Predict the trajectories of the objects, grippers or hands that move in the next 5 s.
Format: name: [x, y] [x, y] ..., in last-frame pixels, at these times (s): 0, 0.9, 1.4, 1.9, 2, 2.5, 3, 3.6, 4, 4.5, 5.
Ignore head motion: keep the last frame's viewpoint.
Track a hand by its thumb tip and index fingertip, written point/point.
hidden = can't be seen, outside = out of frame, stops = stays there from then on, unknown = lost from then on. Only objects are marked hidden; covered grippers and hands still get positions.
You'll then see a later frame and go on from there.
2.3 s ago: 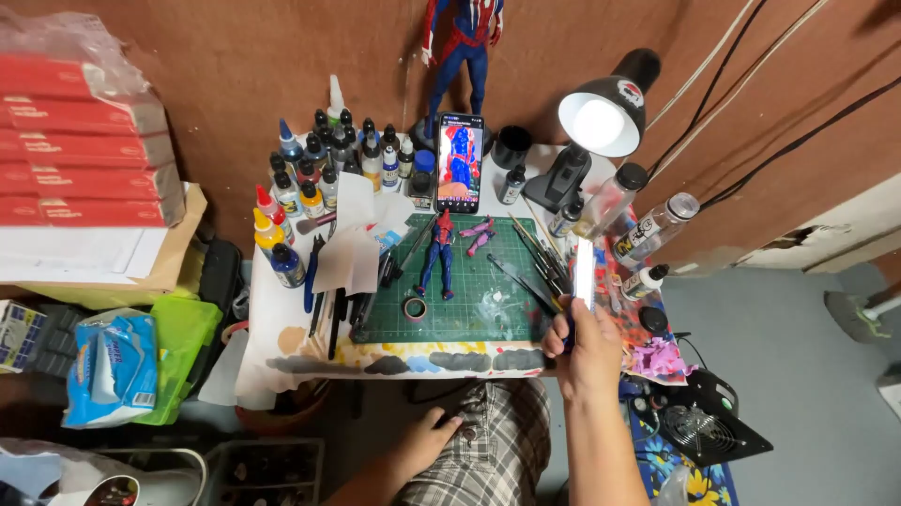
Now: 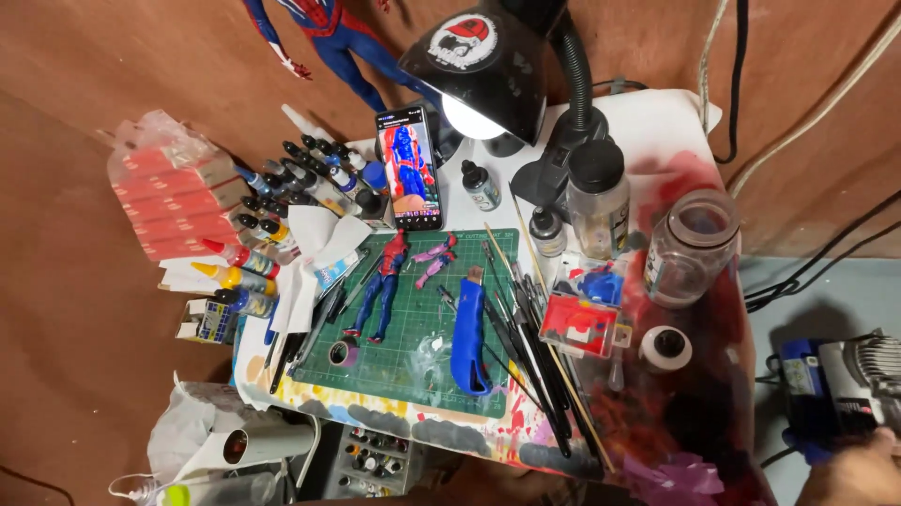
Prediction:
clear open plastic bottle: [690, 250] [690, 250] [690, 250] [676, 229] [678, 227] [755, 323] outside outside outside outside outside
left hand: [550, 492]/[569, 468] [553, 488]/[572, 433] outside [687, 281]/[682, 194] [710, 275]/[701, 199] [782, 445]/[831, 330] outside outside outside outside outside
right hand: [855, 434]/[864, 435] outside outside outside outside outside outside outside outside outside outside

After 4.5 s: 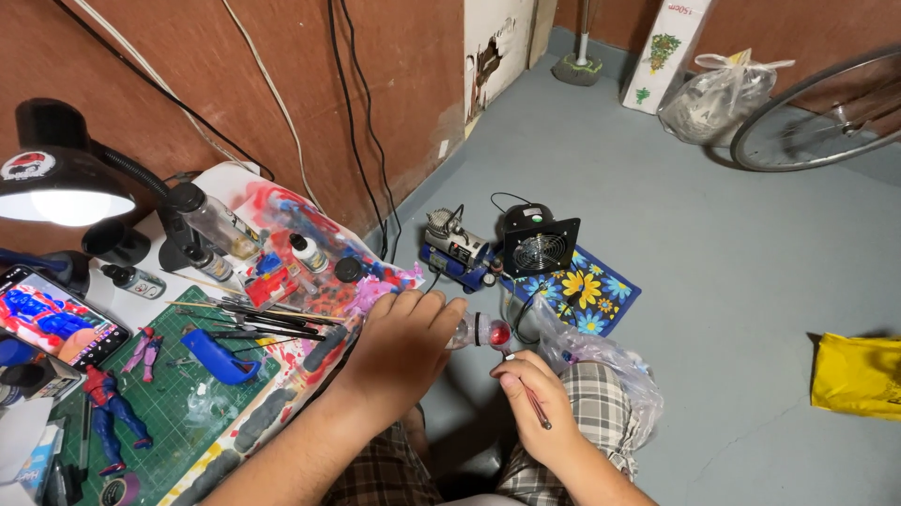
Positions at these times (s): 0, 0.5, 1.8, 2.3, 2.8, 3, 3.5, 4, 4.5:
airbrush with paint cup: [515, 371] [513, 371] [517, 361] [509, 366] [533, 322] [533, 330] [537, 319] [548, 320] [545, 321]
clear open plastic bottle: [458, 332] [457, 333] [314, 201] [260, 202] [276, 209] stops
white tissue: [17, 443] [17, 443] [17, 443] [17, 443] [17, 443] outside outside [20, 456] [464, 323]
left hand: [442, 354]/[460, 304] [436, 352]/[457, 305] [345, 222]/[304, 167] [289, 203]/[264, 179] [253, 258]/[237, 236] [48, 424]/[37, 408] [3, 485]/[4, 478] [19, 497]/[19, 462] [457, 343]/[452, 340]
right hand: [508, 376]/[492, 377] [505, 377]/[489, 378] [508, 367]/[491, 368] [503, 371]/[489, 367] [519, 327]/[511, 322] [520, 329]/[512, 327] [532, 327]/[516, 325] [538, 326]/[524, 324] [531, 318]/[521, 318]

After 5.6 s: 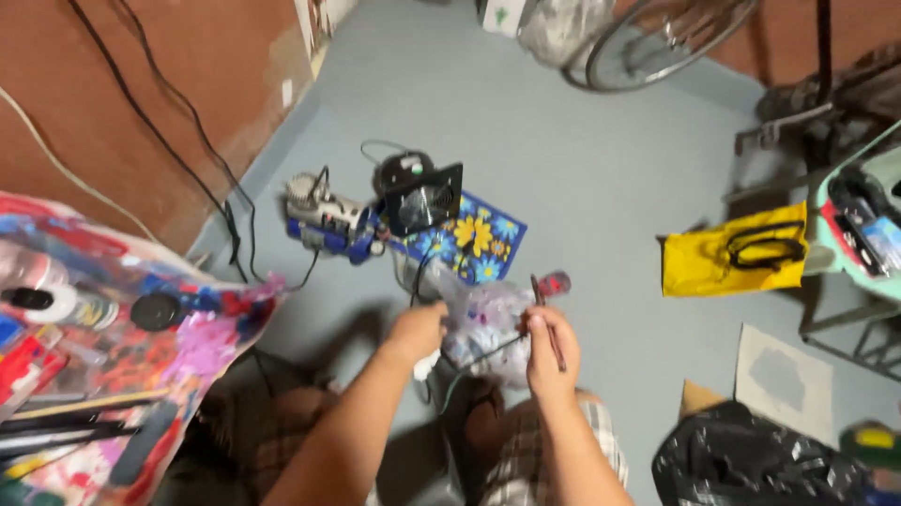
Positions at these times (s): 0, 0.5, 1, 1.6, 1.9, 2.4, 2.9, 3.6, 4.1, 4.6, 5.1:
airbrush with paint cup: [549, 320] [565, 307] [561, 306] [564, 305] [564, 306] [563, 304] [558, 300] [503, 240] [502, 234] [489, 241] [491, 242]
white tissue: [427, 364] hidden hidden [486, 235] [470, 264] [447, 306] [481, 246] [443, 224] [459, 217] [459, 228] [461, 227]
translucent plastic bag of paint-stained scraps: [487, 326] [499, 322] [474, 283] [482, 274] [485, 259] [471, 258] [481, 254] [460, 241] stops
left hand: [443, 330]/[442, 320] [474, 285]/[471, 289] [441, 213]/[448, 192] [477, 201]/[495, 186] [440, 216]/[451, 198] [450, 280]/[450, 284] [478, 218]/[469, 232] [444, 233]/[436, 224] [457, 224]/[454, 220] [455, 228]/[449, 232] [440, 219]/[458, 231]
right hand: [536, 318]/[529, 312] [554, 305]/[543, 301] [549, 304]/[539, 299] [552, 301]/[542, 297] [552, 302]/[542, 297] [551, 304]/[541, 298] [547, 297]/[537, 292] [493, 240]/[497, 222] [492, 236]/[494, 222] [482, 242]/[482, 229] [482, 242]/[483, 233]

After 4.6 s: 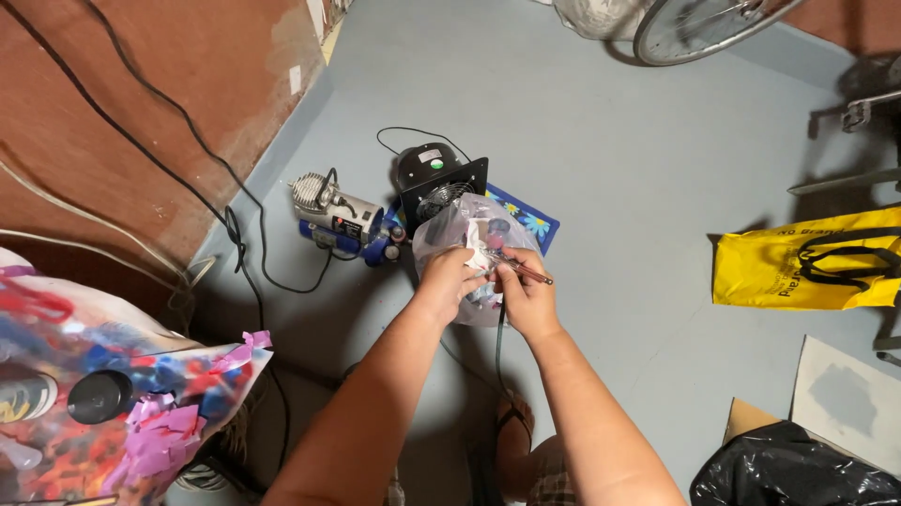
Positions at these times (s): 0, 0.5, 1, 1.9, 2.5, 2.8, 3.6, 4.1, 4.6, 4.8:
left hand: [472, 246]/[466, 246] [456, 237]/[477, 246] [455, 234]/[476, 244] [456, 234]/[475, 244] [456, 234]/[475, 244] [462, 235]/[474, 243] [466, 242]/[477, 246] stops

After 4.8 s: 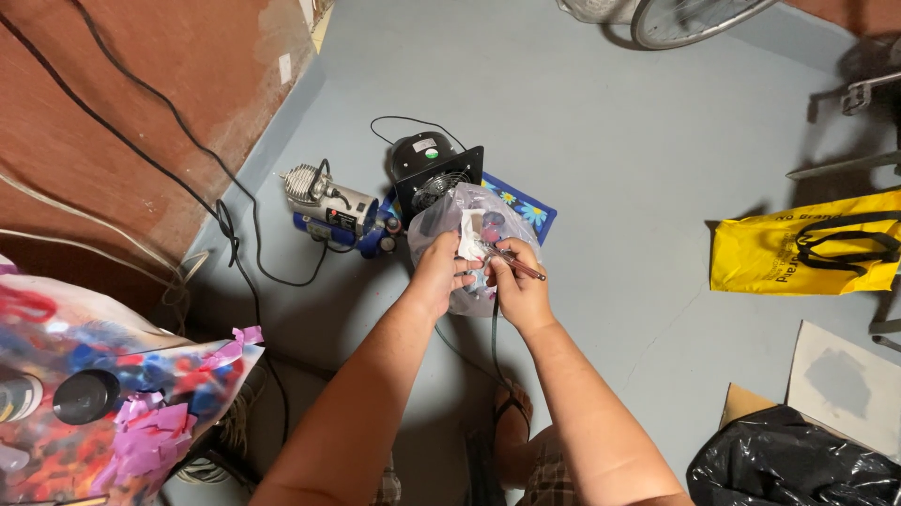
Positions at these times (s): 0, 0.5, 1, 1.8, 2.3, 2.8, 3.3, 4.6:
white tissue: [470, 238] [470, 238] [469, 238] [426, 216] [426, 217] [432, 220] [435, 221] [441, 223]
left hand: [456, 234]/[470, 240] [456, 234]/[470, 239] [468, 247]/[461, 244] [418, 237]/[420, 236] [417, 236]/[419, 232] [422, 238]/[423, 234] [424, 240]/[425, 236] [429, 243]/[431, 240]
right hand: [497, 258]/[498, 248] [497, 258]/[498, 248] [497, 260]/[497, 246] [496, 273]/[498, 266] [496, 274]/[501, 266] [492, 273]/[496, 265] stops

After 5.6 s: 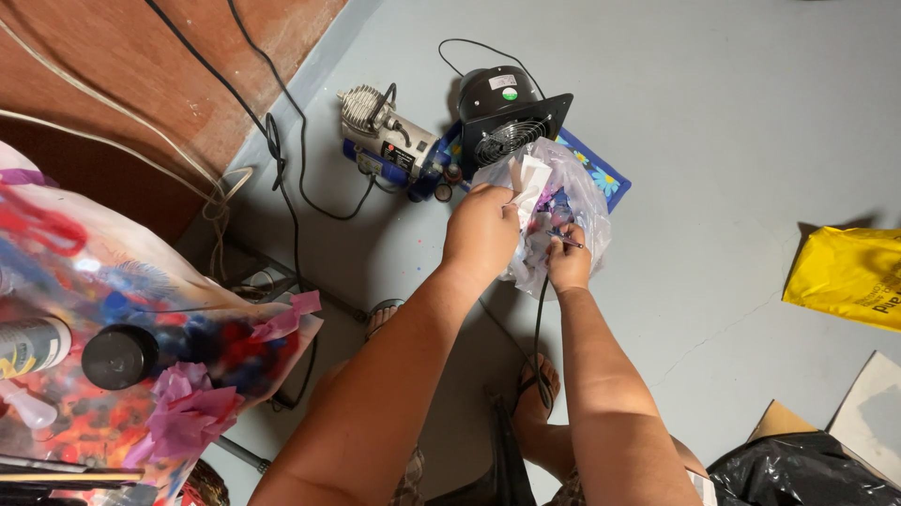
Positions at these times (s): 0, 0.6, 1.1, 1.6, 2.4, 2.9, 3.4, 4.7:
airbrush with paint cup: [566, 238] [566, 239] [566, 239] [592, 228] [596, 238] stops
white tissue: [531, 187] [531, 188] [531, 188] [521, 191] [543, 206] stops
left hand: [510, 209]/[512, 205] [510, 209]/[512, 207] [511, 210]/[511, 207] [505, 207]/[508, 200] [539, 219]/[541, 223] [539, 224]/[541, 231] stops
right hand: [556, 238]/[559, 232] [554, 238]/[558, 234] [553, 238]/[557, 233] [579, 229]/[584, 216] [581, 238]/[586, 219] stops

